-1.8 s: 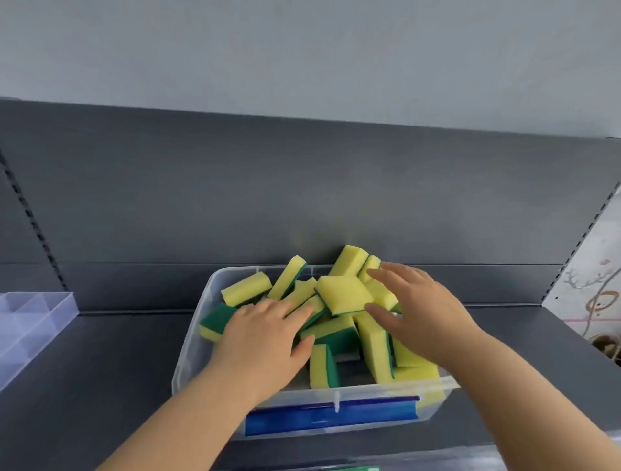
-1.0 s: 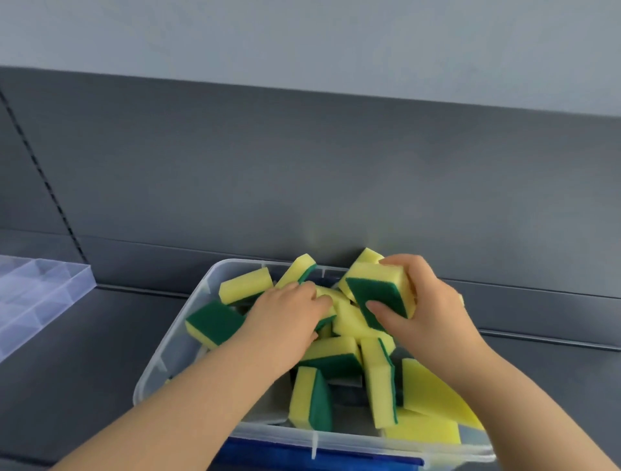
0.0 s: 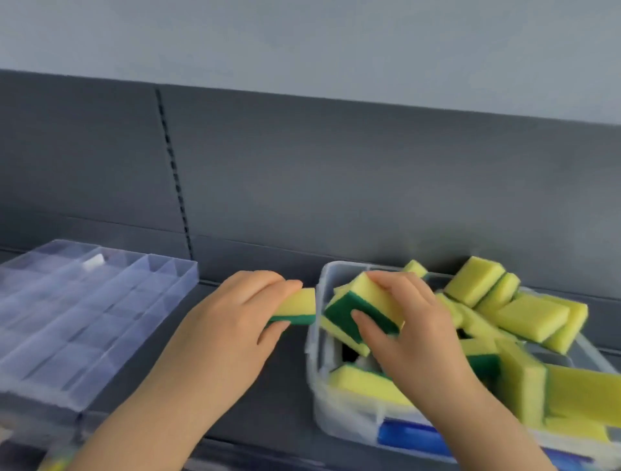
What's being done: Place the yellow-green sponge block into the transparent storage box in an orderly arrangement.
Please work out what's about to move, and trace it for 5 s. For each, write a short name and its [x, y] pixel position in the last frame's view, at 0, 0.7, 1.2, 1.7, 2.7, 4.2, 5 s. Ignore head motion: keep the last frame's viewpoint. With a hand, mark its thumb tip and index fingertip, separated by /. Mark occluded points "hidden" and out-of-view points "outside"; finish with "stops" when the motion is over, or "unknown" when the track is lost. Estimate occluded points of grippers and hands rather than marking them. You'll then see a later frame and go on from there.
yellow-green sponge: [361, 308] [32, 273] [10, 216] outside [30, 221] [61, 241] [57, 235]
yellow-green sponge: [291, 307] outside outside outside outside [11, 229] [22, 233]
left hand: [281, 334]/[296, 288] outside outside outside outside [7, 225]/[22, 211] [19, 228]/[31, 224]
right hand: [354, 316]/[361, 282] [38, 298]/[43, 270] [16, 225]/[18, 208] outside/[7, 180] [18, 216]/[42, 205] [66, 237]/[54, 228] [30, 243]/[51, 226]

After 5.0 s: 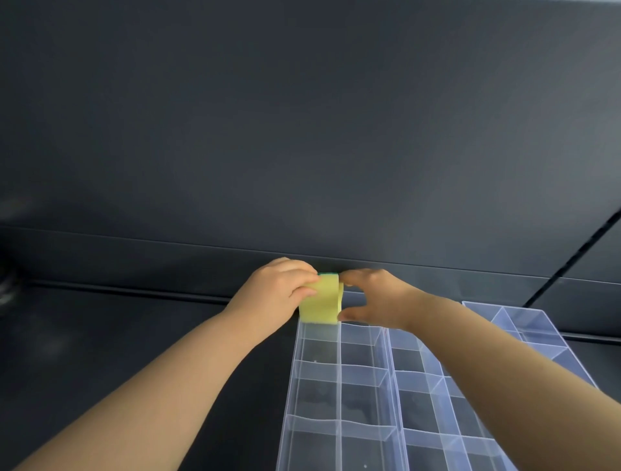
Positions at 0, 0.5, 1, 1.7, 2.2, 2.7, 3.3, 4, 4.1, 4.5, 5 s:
yellow-green sponge: [339, 287] [320, 281] stops
yellow-green sponge: [319, 299] [323, 315] stops
left hand: [312, 291]/[315, 280] [302, 317]/[321, 295] [312, 394]/[324, 374] [386, 404]/[377, 367] outside outside outside outside outside outside outside
right hand: [334, 313]/[328, 276] [334, 317]/[323, 281] [347, 358]/[338, 319] [432, 388]/[415, 341] outside unknown

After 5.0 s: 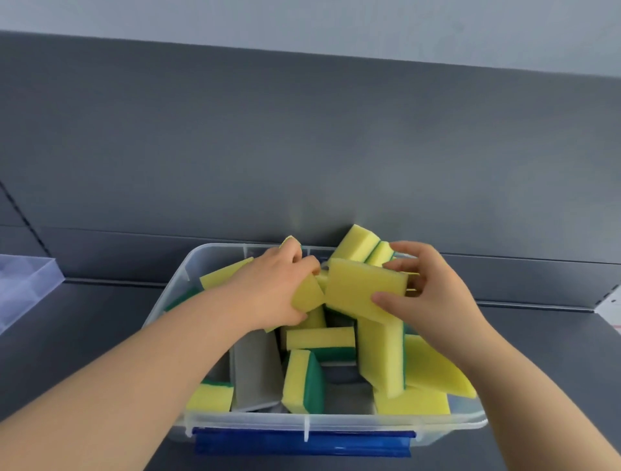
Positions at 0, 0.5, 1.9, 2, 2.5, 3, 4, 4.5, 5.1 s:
yellow-green sponge: [365, 289] [367, 259] outside outside outside outside outside outside outside
yellow-green sponge: [304, 294] [289, 274] outside outside outside outside outside outside outside
left hand: [309, 314]/[319, 266] [303, 287]/[295, 254] outside outside outside outside outside outside outside
right hand: [369, 295]/[385, 244] [376, 263]/[390, 232] outside outside outside outside outside outside outside

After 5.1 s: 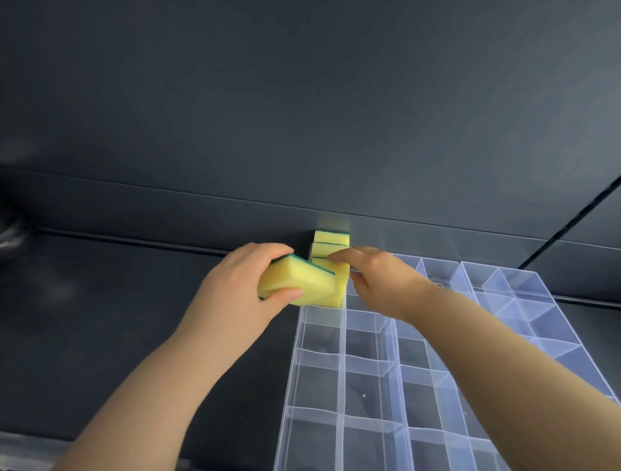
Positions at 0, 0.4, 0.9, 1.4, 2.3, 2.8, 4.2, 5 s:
yellow-green sponge: [296, 281] [325, 282] [326, 284] [328, 290] [335, 303] [357, 354] hidden hidden
left hand: [295, 292]/[289, 252] [327, 284]/[332, 246] [318, 274]/[330, 246] [317, 281]/[330, 265] [322, 299]/[332, 274] [355, 416]/[347, 372] outside outside
right hand: [353, 268]/[326, 251] [358, 276]/[334, 257] [338, 303]/[331, 256] [337, 299]/[333, 249] [358, 302]/[351, 265] [481, 413]/[466, 347] unknown

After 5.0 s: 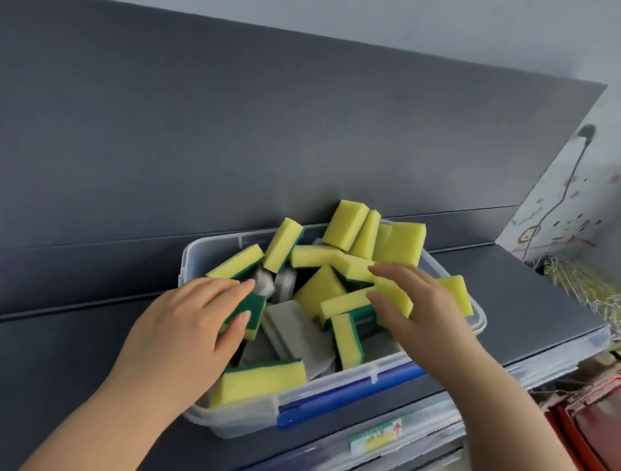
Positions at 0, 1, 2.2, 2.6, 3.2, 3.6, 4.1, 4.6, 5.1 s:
yellow-green sponge: [355, 268] [378, 269] [364, 274] [367, 274] [380, 228] [360, 268] outside hidden outside
yellow-green sponge: [282, 244] hidden [273, 280] [268, 275] [320, 241] [278, 289] hidden hidden hidden
left hand: [243, 316]/[251, 287] [297, 233]/[296, 223] [278, 317]/[296, 277] [268, 288]/[281, 251] [333, 249]/[316, 210] [295, 304]/[269, 263] unknown
right hand: [366, 294]/[362, 264] [381, 282]/[374, 257] [372, 289]/[334, 250] [363, 278]/[347, 247] [377, 236]/[390, 191] [368, 290]/[371, 246] outside unknown

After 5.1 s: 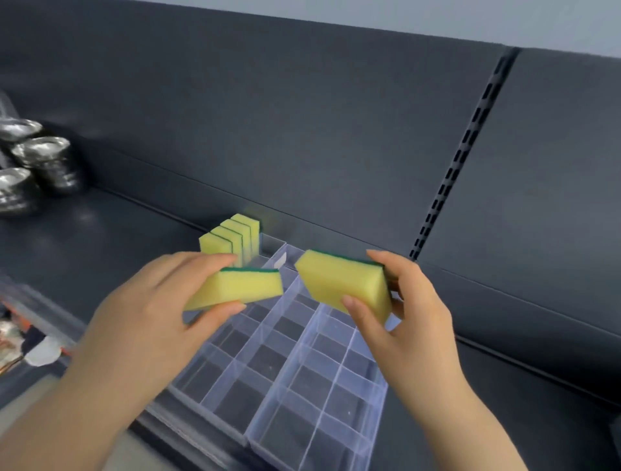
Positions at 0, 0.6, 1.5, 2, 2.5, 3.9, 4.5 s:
yellow-green sponge: [343, 284] [221, 226] [193, 262] [204, 252] [208, 248] hidden hidden
yellow-green sponge: [235, 286] [157, 225] [90, 217] [152, 236] [170, 251] hidden hidden
left hand: [240, 305]/[237, 260] [157, 237]/[158, 212] [82, 221]/[109, 202] [148, 244]/[161, 218] [167, 252]/[184, 237] [193, 249]/[219, 231] outside
right hand: [341, 299]/[360, 260] [225, 240]/[227, 207] [192, 270]/[199, 249] [211, 254]/[200, 236] [199, 261]/[201, 237] [205, 250]/[237, 230] outside

